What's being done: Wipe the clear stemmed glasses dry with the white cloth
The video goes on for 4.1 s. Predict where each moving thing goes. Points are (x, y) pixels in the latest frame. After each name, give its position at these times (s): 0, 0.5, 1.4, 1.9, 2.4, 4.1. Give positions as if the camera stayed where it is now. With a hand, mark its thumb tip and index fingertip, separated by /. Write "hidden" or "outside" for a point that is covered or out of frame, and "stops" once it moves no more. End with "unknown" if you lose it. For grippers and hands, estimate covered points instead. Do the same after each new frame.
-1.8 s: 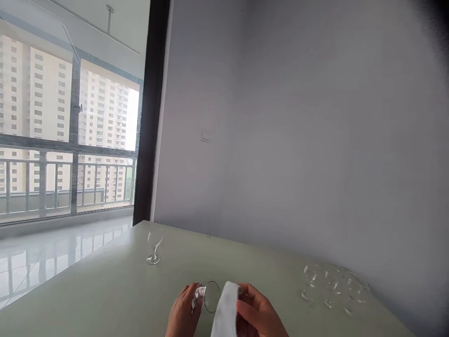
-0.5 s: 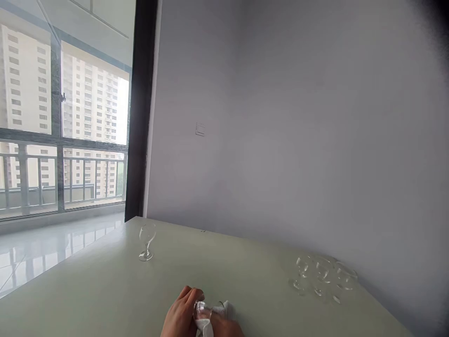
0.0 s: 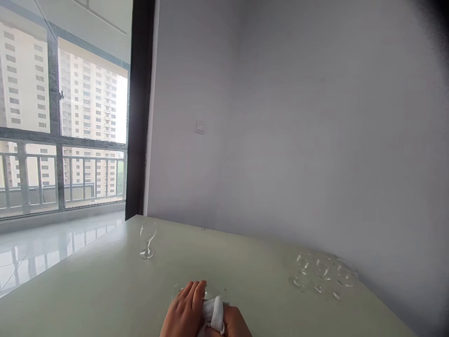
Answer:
white cloth: (213, 313) (222, 303) (231, 301) (232, 321) (260, 275) hidden
clear stemmed glass: (203, 300) (210, 295) (216, 296) (219, 318) (209, 284) hidden
left hand: (195, 304)/(208, 284) (201, 292)/(210, 282) (213, 310)/(212, 299) (213, 330)/outside (203, 293)/(212, 305) unknown
right hand: (208, 332)/(207, 327) (220, 302)/(220, 295) (232, 318)/(228, 308) outside (271, 275)/(253, 256) unknown

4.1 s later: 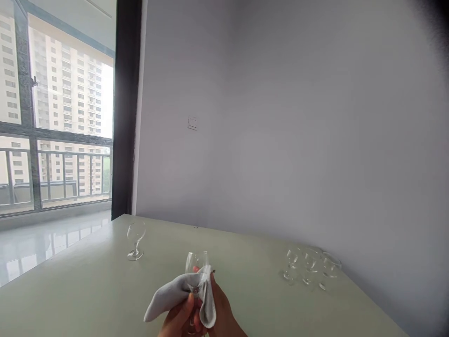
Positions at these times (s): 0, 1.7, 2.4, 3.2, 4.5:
white cloth: hidden (196, 295) (178, 290) (173, 293) (166, 317)

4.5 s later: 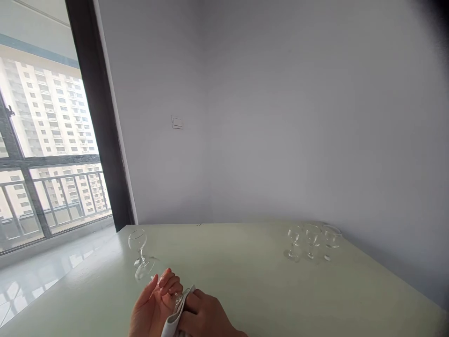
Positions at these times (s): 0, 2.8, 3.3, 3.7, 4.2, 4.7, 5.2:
white cloth: (177, 315) (214, 304) (214, 304) (214, 304) (208, 291) (227, 283) (216, 279)
clear stemmed glass: (156, 281) (348, 249) stops
clear stemmed glass: (138, 246) (138, 246) (137, 249) (150, 250) (187, 253) (200, 264) (202, 268)
left hand: (163, 279)/(162, 273) (188, 275)/(187, 275) (142, 245)/(140, 246) (158, 245)/(158, 246) (193, 258)/(195, 259) (199, 262)/(199, 268) (198, 264)/(198, 269)

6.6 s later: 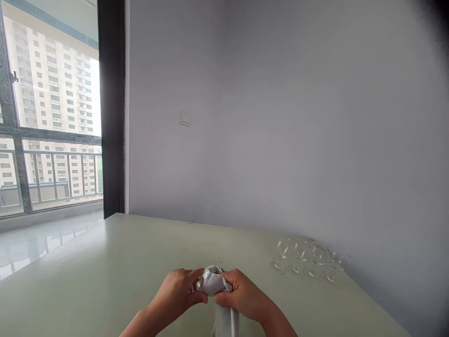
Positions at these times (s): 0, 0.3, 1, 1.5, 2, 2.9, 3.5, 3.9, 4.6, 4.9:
white cloth: (222, 300) (222, 300) (231, 298) (219, 297) (219, 291) (221, 291) (233, 251) (225, 272) (220, 291) (211, 282)
clear stemmed glass: (205, 281) (206, 272) (212, 273) (209, 267) (212, 268) (205, 290) (207, 276) (201, 263) (207, 267) (207, 263)
left hand: (206, 294)/(206, 284) (197, 276)/(204, 266) (203, 283)/(203, 285) (192, 270)/(198, 269) (192, 270)/(203, 262) (203, 305)/(197, 311) (194, 280)/(205, 285) (200, 267)/(198, 275) (208, 273)/(205, 282) (212, 273)/(215, 277)
right hand: (220, 300)/(220, 300) (217, 282)/(215, 280) (227, 290)/(222, 288) (217, 276)/(215, 274) (220, 271)/(218, 272) (234, 298)/(221, 307) (243, 256)/(231, 245) (247, 244)/(235, 257) (225, 274)/(220, 248) (217, 278)/(216, 252)

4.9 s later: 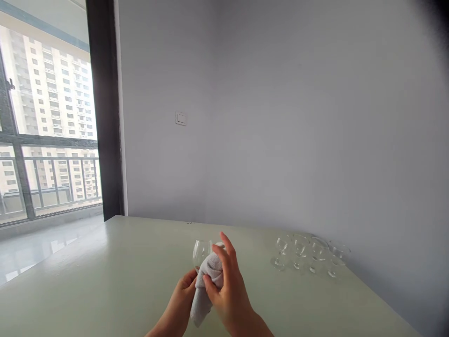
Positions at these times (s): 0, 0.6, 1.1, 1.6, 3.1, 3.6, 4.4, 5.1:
white cloth: (208, 281) (209, 276) (223, 272) (222, 267) (209, 284) (227, 254) (215, 293) (210, 275)
clear stemmed glass: (201, 262) (201, 263) (210, 274) (206, 274) (204, 260) (206, 265) (193, 251) (200, 258)
left hand: (208, 272)/(212, 276) (210, 277)/(216, 272) (215, 285)/(220, 295) (203, 279)/(203, 307) (202, 270)/(200, 279) (202, 276)/(203, 275) (189, 265)/(187, 264) (200, 269)/(202, 260)
right hand: (213, 278)/(211, 252) (212, 273)/(219, 251) (226, 263)/(231, 243) (225, 263)/(205, 259) (203, 292)/(196, 267) (220, 264)/(232, 229) (207, 285)/(225, 298) (212, 263)/(205, 270)

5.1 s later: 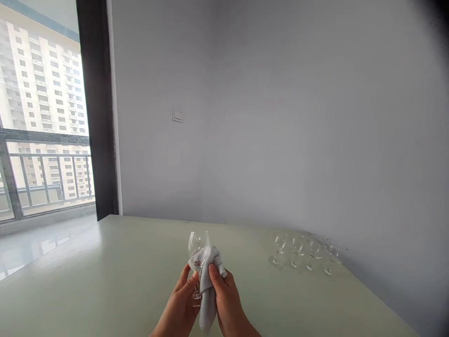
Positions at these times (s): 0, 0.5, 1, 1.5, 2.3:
white cloth: (208, 277) (203, 273) (188, 296) (211, 267) (207, 299)
clear stemmed glass: (198, 259) (181, 264) (180, 263) (177, 267) (170, 262)
left hand: (198, 271)/(200, 260) (195, 269)/(200, 258) (190, 265)/(189, 262) (184, 260)/(185, 257) (171, 265)/(177, 252)
right hand: (211, 265)/(203, 271) (199, 283)/(198, 283) (198, 306)/(192, 301) (222, 284)/(208, 248) (203, 307)/(194, 289)

